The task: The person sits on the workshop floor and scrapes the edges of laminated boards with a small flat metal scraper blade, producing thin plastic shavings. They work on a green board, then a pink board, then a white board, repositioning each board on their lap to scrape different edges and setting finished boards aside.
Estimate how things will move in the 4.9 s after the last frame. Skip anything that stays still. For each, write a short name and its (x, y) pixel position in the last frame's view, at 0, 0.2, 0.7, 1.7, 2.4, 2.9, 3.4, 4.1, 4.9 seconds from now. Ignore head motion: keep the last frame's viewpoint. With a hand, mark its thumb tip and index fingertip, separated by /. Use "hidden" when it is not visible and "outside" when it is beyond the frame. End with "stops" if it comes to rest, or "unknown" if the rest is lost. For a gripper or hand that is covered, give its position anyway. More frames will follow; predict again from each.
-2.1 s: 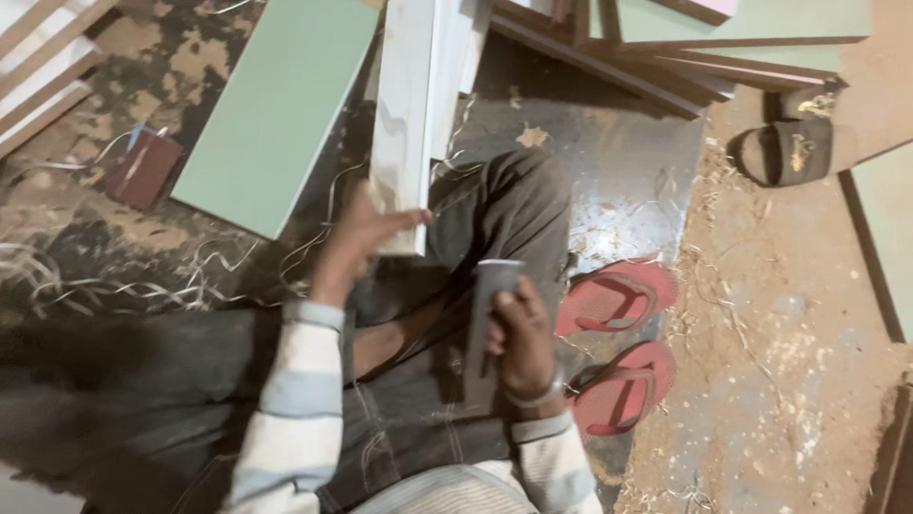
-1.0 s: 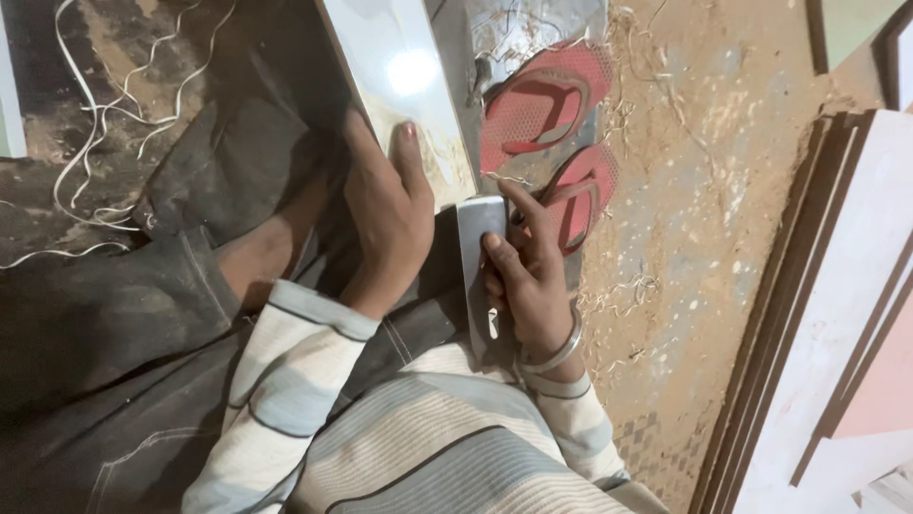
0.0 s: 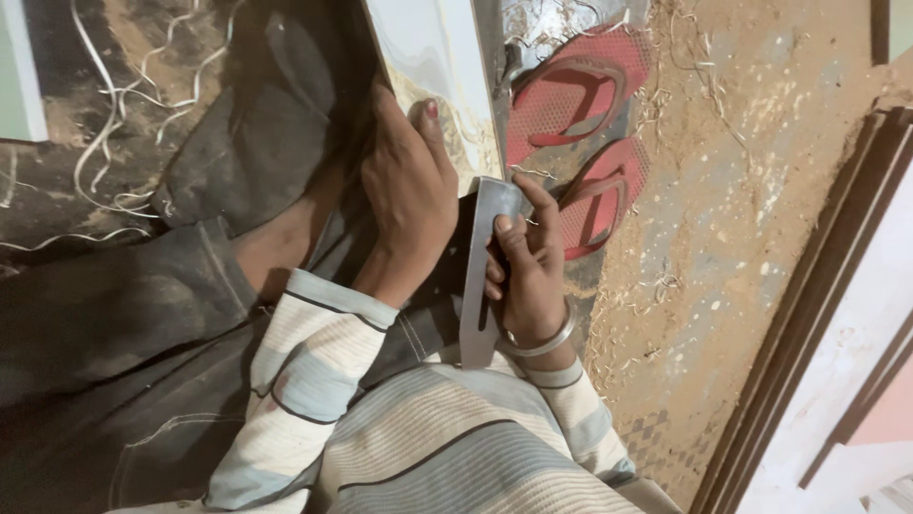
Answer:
flat metal scraper blade: (486, 268) (481, 269) (498, 261) (500, 304) (505, 196) (491, 267) (512, 213) outside (511, 95)
narrow white marbled board: (435, 74) (434, 80) (448, 83) (438, 129) (418, 29) (425, 73) (436, 70) (451, 34) (448, 58)
left hand: (427, 108)/(384, 76) (427, 108)/(383, 73) (440, 98)/(387, 64) (432, 190)/(384, 160) (431, 173)/(388, 153) (393, 91)/(319, 37) outside outside outside
right hand: (501, 218)/(513, 178) (498, 220)/(514, 182) (505, 202)/(508, 176) (493, 250)/(491, 234) (486, 126)/(485, 105) (485, 216)/(486, 197) (503, 146)/(502, 127) outside (485, 95)/(521, 40)

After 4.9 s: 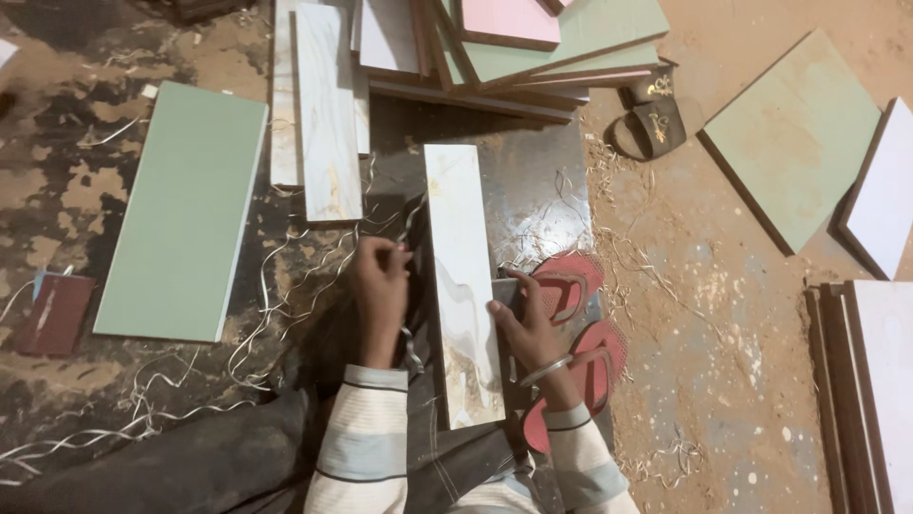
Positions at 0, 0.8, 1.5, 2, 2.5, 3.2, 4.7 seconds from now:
flat metal scraper blade: (508, 303) (465, 323) (388, 364) (390, 362) (381, 384) (529, 363) (531, 454)
narrow white marbled board: (464, 283) (385, 239) (162, 465) outside outside hidden hidden
narrow white marbled board: (328, 111) (328, 111) (328, 111) (328, 111) (328, 111) (333, 126) (490, 336)
left hand: (403, 245)/(396, 247) (365, 272)/(350, 263) unknown
right hand: (490, 304)/(510, 270) (457, 317)/(444, 260) (371, 346)/(349, 314) (372, 346)/(352, 313) (365, 365)/(344, 332) (540, 329)/(535, 329) (533, 422)/(538, 391)

